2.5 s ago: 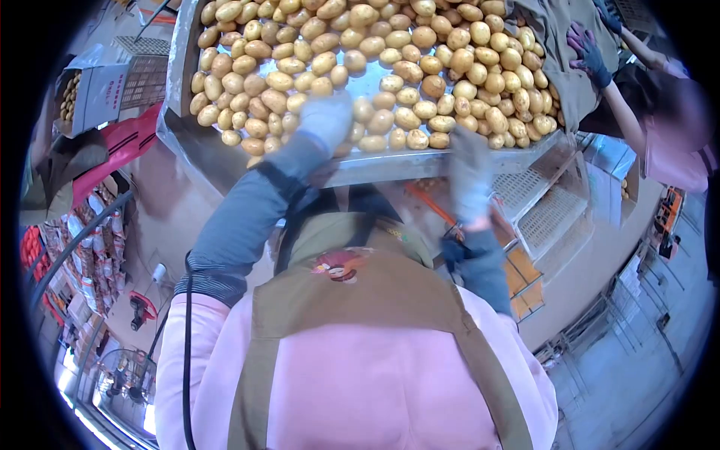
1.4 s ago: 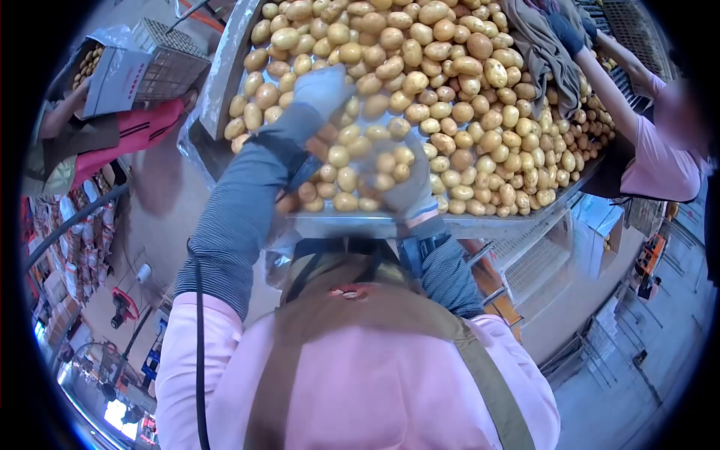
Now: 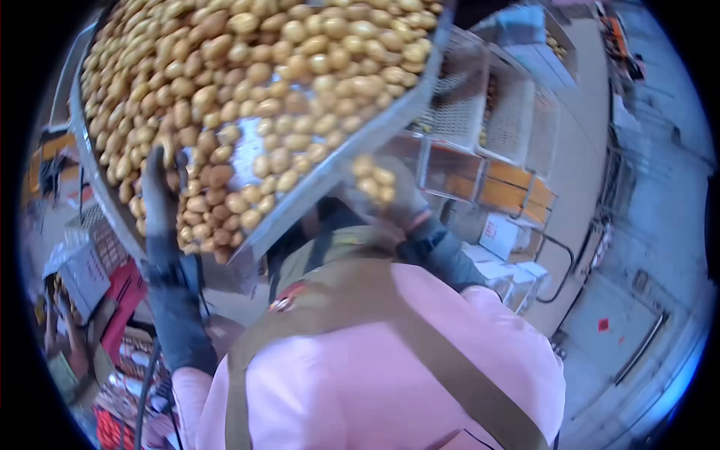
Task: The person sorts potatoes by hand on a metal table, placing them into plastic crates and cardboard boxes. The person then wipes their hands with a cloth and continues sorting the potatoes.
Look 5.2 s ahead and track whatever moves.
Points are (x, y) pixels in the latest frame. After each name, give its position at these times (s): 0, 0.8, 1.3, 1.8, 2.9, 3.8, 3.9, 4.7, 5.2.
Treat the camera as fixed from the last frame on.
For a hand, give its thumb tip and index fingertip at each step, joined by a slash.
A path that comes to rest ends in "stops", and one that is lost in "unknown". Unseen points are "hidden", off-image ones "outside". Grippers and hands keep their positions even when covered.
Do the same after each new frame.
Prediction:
large pale potato: hidden (334, 158) (537, 136) hidden hidden hidden hidden hidden hidden
small brown potato: hidden (366, 182) (524, 155) (436, 127) hidden hidden hidden hidden hidden
left hand: (157, 149)/(169, 138) (328, 169)/(333, 137) (319, 192)/(317, 173) (262, 248)/(263, 236) (189, 220)/(181, 211) (149, 188)/(140, 176) (146, 184)/(140, 177) (192, 174)/(194, 165) (177, 112)/(155, 111)
right hand: (372, 157)/(355, 159) (359, 188)/(347, 155) (525, 147)/(523, 144) (434, 124)/(437, 112) (153, 188)/(140, 181) (163, 205)/(165, 200) (161, 186)/(161, 181) (199, 198)/(194, 176) (441, 78)/(447, 66)

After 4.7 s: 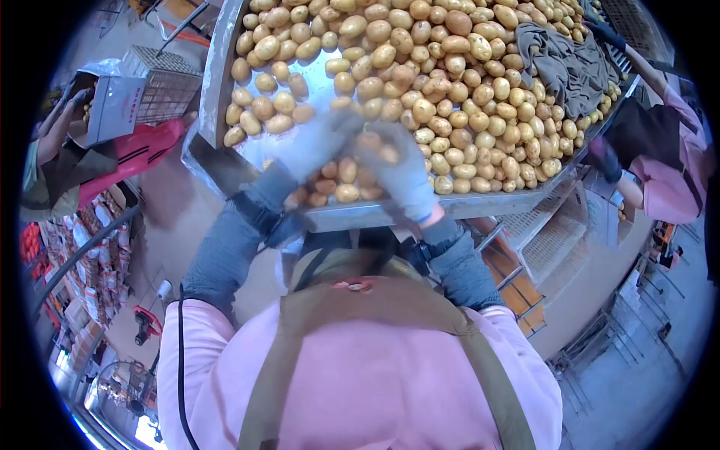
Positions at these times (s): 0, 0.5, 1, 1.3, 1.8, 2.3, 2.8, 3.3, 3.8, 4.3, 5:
handful of small yellow potatoes: hidden hidden hidden (385, 151) (414, 136) (410, 161) (421, 156) (449, 162) (508, 274) hidden hidden
pair of yellow potatoes: hidden hidden hidden hidden hidden hidden hidden hidden (444, 202) (486, 265) hidden
left hand: (349, 119)/(350, 111) (366, 53)/(342, 30) (344, 52)/(336, 42) (363, 62)/(350, 47) (372, 60)/(362, 46) (367, 78)/(376, 59) (411, 183)/(428, 153) (339, 104)/(332, 85) (446, 195)/(450, 180) (488, 271)/(496, 253) (292, 205)/(284, 190)
right hand: (362, 152)/(370, 130) (562, 206)/(567, 199) (417, 72)/(437, 52) (373, 138)/(370, 106) (404, 144)/(397, 115) (389, 170)/(403, 138) (437, 152)/(409, 135) (474, 157)/(453, 143) (520, 273)/(514, 274) (488, 254)/(499, 235) (495, 195)/(527, 177)

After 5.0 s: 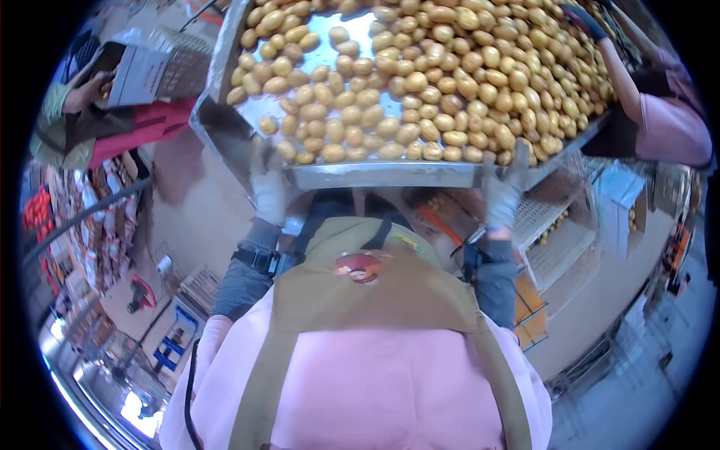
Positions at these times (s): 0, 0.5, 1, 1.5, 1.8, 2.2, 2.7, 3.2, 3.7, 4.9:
few small yellow potatoes: hidden hidden hidden (402, 172) (467, 242) hidden hidden hidden hidden hidden
few small yellow potatoes: hidden hidden hidden hidden hidden hidden hidden (434, 84) (421, 141) hidden
left hand: (276, 154)/(273, 141) (271, 115)/(265, 109) (319, 121)/(306, 103) (306, 64)/(304, 52) (370, 86)/(378, 61) (284, 108)/(278, 95) (324, 84)/(322, 68) (377, 58)/(372, 53) (414, 99)/(403, 82) (421, 137)/(437, 121)
right hand: (486, 161)/(520, 142) (319, 59)/(316, 36) (339, 115)/(341, 91) (395, 165)/(391, 141) (469, 221)/(459, 210) (444, 125)/(441, 106) (398, 73)/(397, 66) (420, 82)/(428, 69) (418, 129)/(412, 110) (504, 246)/(507, 243)

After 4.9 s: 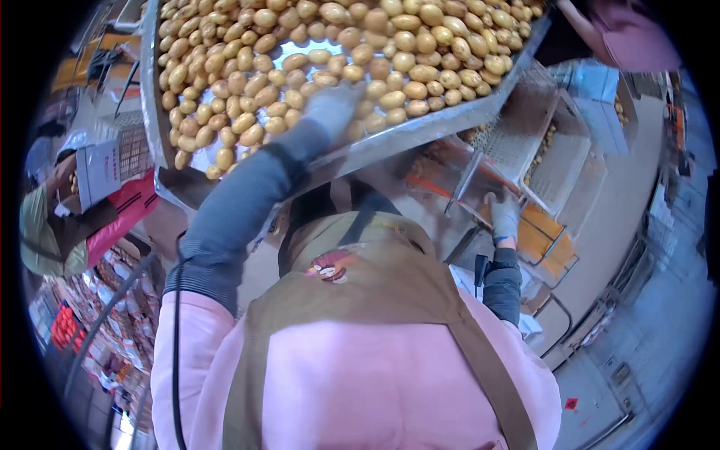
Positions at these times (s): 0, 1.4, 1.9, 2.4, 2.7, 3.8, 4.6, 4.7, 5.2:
brownish potato: hidden hidden hidden (477, 187) (514, 131) hidden hidden hidden hidden
left hand: (352, 114)/(361, 92) (322, 162)/(318, 143) (296, 93)/(304, 90) (317, 101)/(324, 77) (326, 92)/(330, 71) (296, 181)/(299, 177) (241, 167)/(241, 166) (208, 181)/(214, 175) (209, 179)/(200, 173)
right hand: (493, 186)/(496, 182) (486, 197)/(486, 182) (371, 72)/(372, 62) (483, 167)/(471, 169) (513, 142)/(512, 134) (454, 176)/(453, 163) (239, 113)/(239, 103) (214, 117)/(206, 103) (197, 153)/(194, 146)

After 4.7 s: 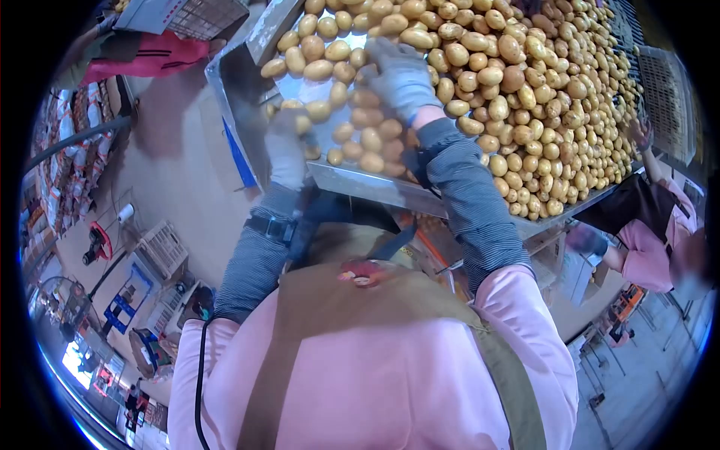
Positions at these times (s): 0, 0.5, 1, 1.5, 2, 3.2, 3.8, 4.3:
handful of large potatoes: hidden hidden hidden hidden hidden hidden (497, 162) (532, 205)
left hand: (293, 117)/(301, 115) (288, 113)/(278, 97) (275, 103)/(278, 91) (310, 181)/(309, 180) (278, 118)/(276, 104) (501, 37)/(505, 22) (543, 64)/(552, 53) (540, 171)/(547, 165)
right hand: (367, 72)/(369, 52) (318, 85)/(317, 75) (379, 154)/(377, 126) (332, 124)/(319, 105) (398, 160)/(398, 142) (499, 121)/(508, 108) (511, 150)/(504, 131) (545, 203)/(544, 186)

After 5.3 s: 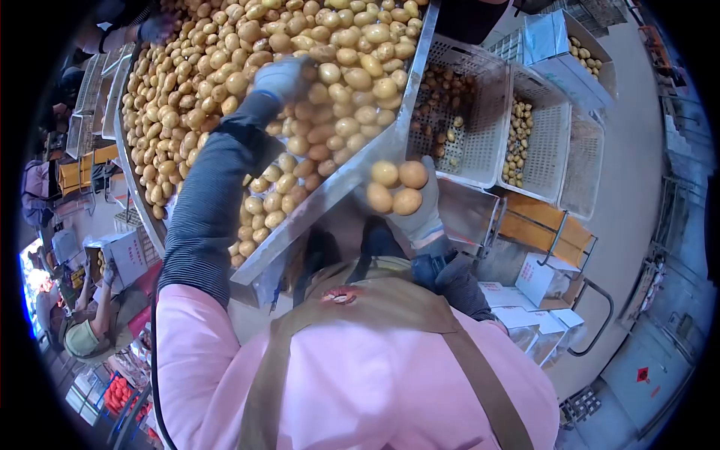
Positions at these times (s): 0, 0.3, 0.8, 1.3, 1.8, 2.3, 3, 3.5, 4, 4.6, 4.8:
handful of large potatoes: (396, 187) (382, 184) (418, 174) (620, 135) hidden hidden hidden hidden hidden hidden hidden
blemished tan potato: hidden hidden hidden hidden hidden hidden hidden hidden hidden (174, 224) (165, 238)
left hand: (307, 80)/(308, 61) (363, 158)/(366, 133) (373, 105)/(369, 79) (614, 96)/(619, 63) (461, 197)/(461, 175) (299, 232)/(300, 222) (192, 273)/(198, 264) (218, 251)/(212, 251) (175, 224)/(173, 220) (173, 221)/(169, 212) (157, 240)/(157, 222)
right hand: (416, 156)/(388, 151) (383, 156)/(366, 142) (444, 161)/(412, 143) (633, 134)/(630, 116) (454, 187)/(444, 176) (571, 240)/(562, 233) (193, 231)/(179, 215) (193, 160)/(179, 151) (194, 187)/(189, 182) (191, 210)/(175, 202) (216, 219)/(204, 208)

